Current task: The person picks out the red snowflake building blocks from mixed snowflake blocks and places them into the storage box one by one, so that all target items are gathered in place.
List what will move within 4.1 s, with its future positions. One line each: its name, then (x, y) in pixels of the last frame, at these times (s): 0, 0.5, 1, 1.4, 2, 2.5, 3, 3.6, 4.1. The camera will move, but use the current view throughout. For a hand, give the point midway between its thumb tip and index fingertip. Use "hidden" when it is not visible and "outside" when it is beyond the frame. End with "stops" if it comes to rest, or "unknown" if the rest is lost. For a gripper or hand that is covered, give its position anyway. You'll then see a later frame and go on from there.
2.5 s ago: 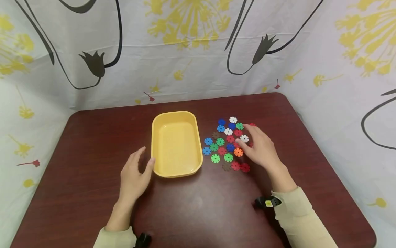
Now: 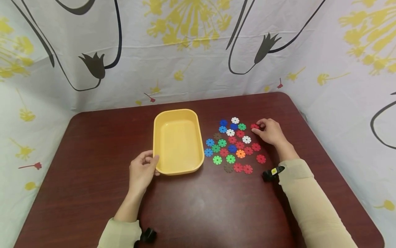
red snowflake block: (255, 127) (254, 127) (255, 128) (254, 127) (243, 119) (226, 118) (208, 121) (194, 122) (184, 121)
right hand: (259, 128) (258, 128) (258, 129) (257, 128) (246, 120) (228, 120) (209, 123) (195, 122) (185, 122)

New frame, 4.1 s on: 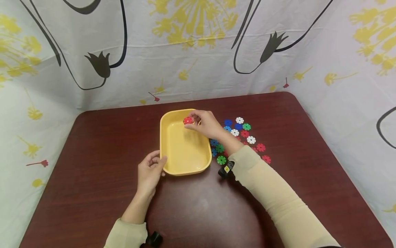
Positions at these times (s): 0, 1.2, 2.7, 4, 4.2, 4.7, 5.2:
red snowflake block: (188, 121) (176, 125) (174, 128) stops
right hand: (189, 122) (178, 127) (179, 123) (209, 122) (213, 123) (224, 123) (235, 121)

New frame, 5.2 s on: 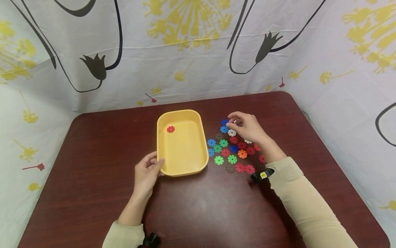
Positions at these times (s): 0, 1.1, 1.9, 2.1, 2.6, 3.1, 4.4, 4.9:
red snowflake block: (241, 133) (241, 133) (242, 133) (242, 132) (242, 132) (241, 129) (220, 120) (211, 120)
right hand: (231, 122) (244, 132) (245, 134) (245, 133) (244, 134) (243, 130) (222, 123) (213, 122)

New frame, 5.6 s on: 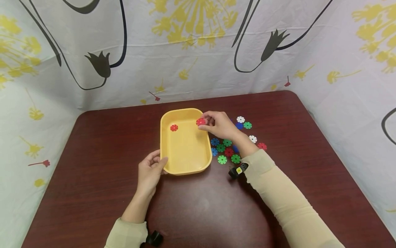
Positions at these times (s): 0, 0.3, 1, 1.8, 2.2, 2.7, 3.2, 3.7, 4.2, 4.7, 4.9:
red snowflake block: (201, 122) (197, 123) (191, 124) (181, 126) (178, 126) (176, 128) (176, 129) (177, 131) (174, 133) stops
right hand: (203, 124) (199, 125) (192, 126) (183, 128) (180, 129) (178, 129) (178, 132) (179, 133) (177, 132) (183, 124) (188, 122)

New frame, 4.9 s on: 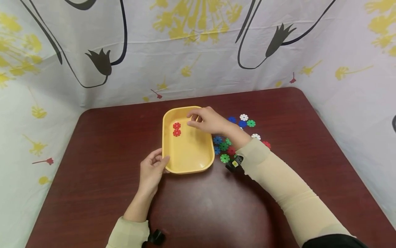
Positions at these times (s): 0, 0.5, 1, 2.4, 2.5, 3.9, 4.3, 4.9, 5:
red snowflake block: hidden hidden hidden (240, 138) (240, 138) (241, 136) (242, 136) (238, 128) (237, 126)
right hand: (190, 121) (204, 120) (217, 126) (241, 134) (241, 135) (244, 137) (244, 139) (240, 129) (239, 128)

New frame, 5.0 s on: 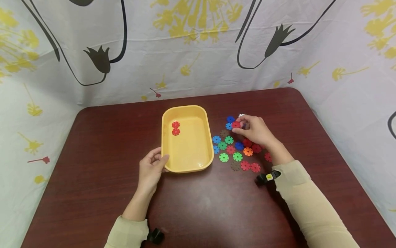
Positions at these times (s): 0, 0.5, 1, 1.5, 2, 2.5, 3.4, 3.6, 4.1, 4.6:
red snowflake block: (236, 125) (227, 121) (218, 120) (207, 122) (197, 124) (192, 124) (183, 127) (180, 127) (176, 130) (176, 135)
right hand: (238, 127) (229, 123) (220, 122) (209, 123) (199, 125) (194, 126) (184, 129) (182, 129) (178, 133) (179, 137)

